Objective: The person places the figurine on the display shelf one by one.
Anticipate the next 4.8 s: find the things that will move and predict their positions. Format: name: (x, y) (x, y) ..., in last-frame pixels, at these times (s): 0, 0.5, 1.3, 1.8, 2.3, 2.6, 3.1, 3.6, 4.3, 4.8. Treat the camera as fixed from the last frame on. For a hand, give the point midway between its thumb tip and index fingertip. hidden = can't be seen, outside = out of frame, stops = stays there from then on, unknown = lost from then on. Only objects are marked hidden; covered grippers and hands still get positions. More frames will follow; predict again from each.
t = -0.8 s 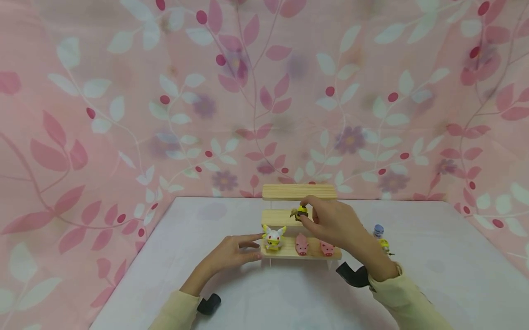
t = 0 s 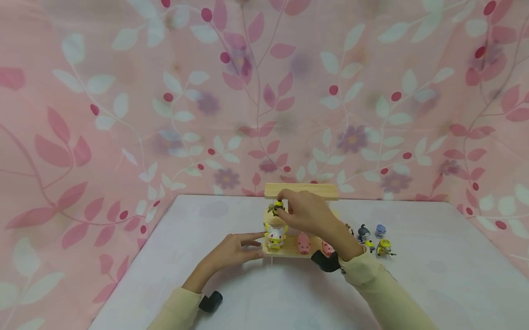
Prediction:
right hand: (276, 208) (273, 210) (273, 210) (285, 212) (300, 220) (311, 223) (332, 229) (346, 233) (359, 242) (365, 246)

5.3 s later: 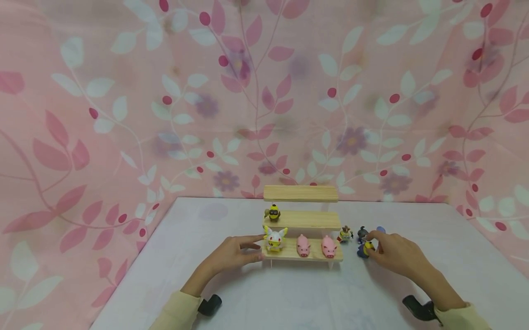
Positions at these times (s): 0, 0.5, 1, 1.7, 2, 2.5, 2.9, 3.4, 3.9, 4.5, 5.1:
yellow figurine with blue cape: (367, 249) (367, 250) (369, 249) (370, 237) (369, 233) (358, 225) (343, 217) (324, 213) (310, 212) (302, 213) (301, 213)
right hand: (367, 251) (368, 253) (369, 251) (371, 243) (368, 238) (359, 229) (343, 221) (324, 216) (309, 214) (301, 214) (300, 214)

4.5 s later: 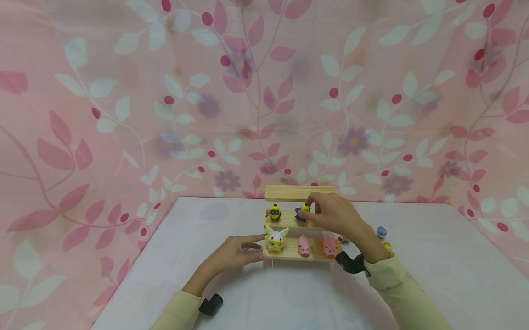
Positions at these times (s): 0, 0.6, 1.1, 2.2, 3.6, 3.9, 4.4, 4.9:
right hand: (302, 214) (301, 214) (302, 214) (326, 222) (359, 238) (367, 243) (376, 248) (382, 250)

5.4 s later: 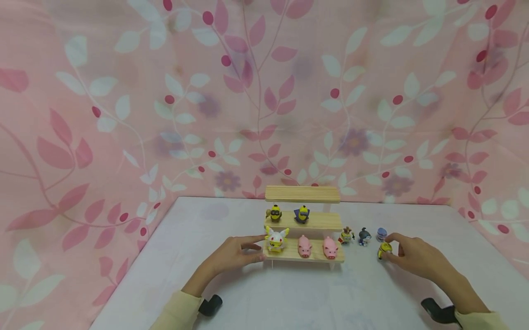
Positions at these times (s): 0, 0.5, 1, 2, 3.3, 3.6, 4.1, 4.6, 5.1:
yellow figurine with gold helmet: (385, 249) (385, 250) (386, 246) (379, 232) (348, 214) (337, 211) (328, 211) (326, 215) (325, 215)
right hand: (384, 253) (385, 254) (386, 252) (377, 238) (348, 219) (339, 215) (329, 215) (325, 218) (324, 217)

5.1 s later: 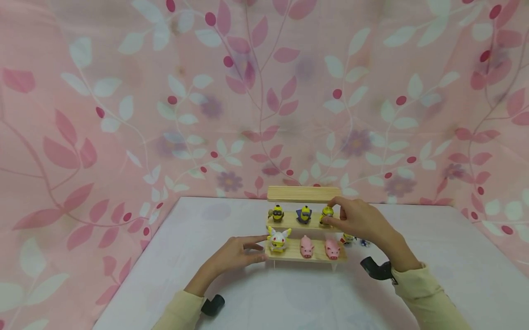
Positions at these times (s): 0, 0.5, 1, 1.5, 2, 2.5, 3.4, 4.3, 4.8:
cream and brown figurine: (348, 237) (348, 237) (348, 237) (348, 237) (349, 236) (349, 236) (359, 222) (332, 203) (303, 191)
right hand: (326, 217) (336, 220) (346, 228) (348, 231) (346, 237) (348, 236) (358, 221) (330, 204) (299, 191)

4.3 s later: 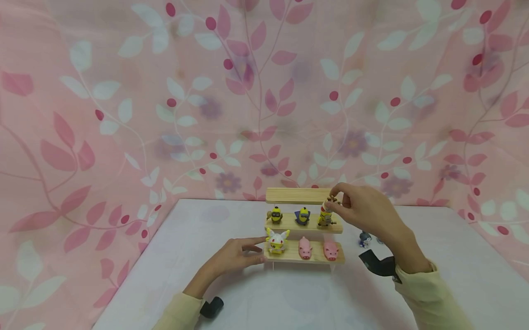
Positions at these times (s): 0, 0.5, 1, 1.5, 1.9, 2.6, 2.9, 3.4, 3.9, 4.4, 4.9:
cream and brown figurine: (331, 204) (302, 192) (282, 185) (274, 186) stops
right hand: (329, 205) (298, 192) (279, 183) (272, 182) (272, 185) (272, 185) (272, 185) (274, 184) (288, 185) (306, 192) (323, 197)

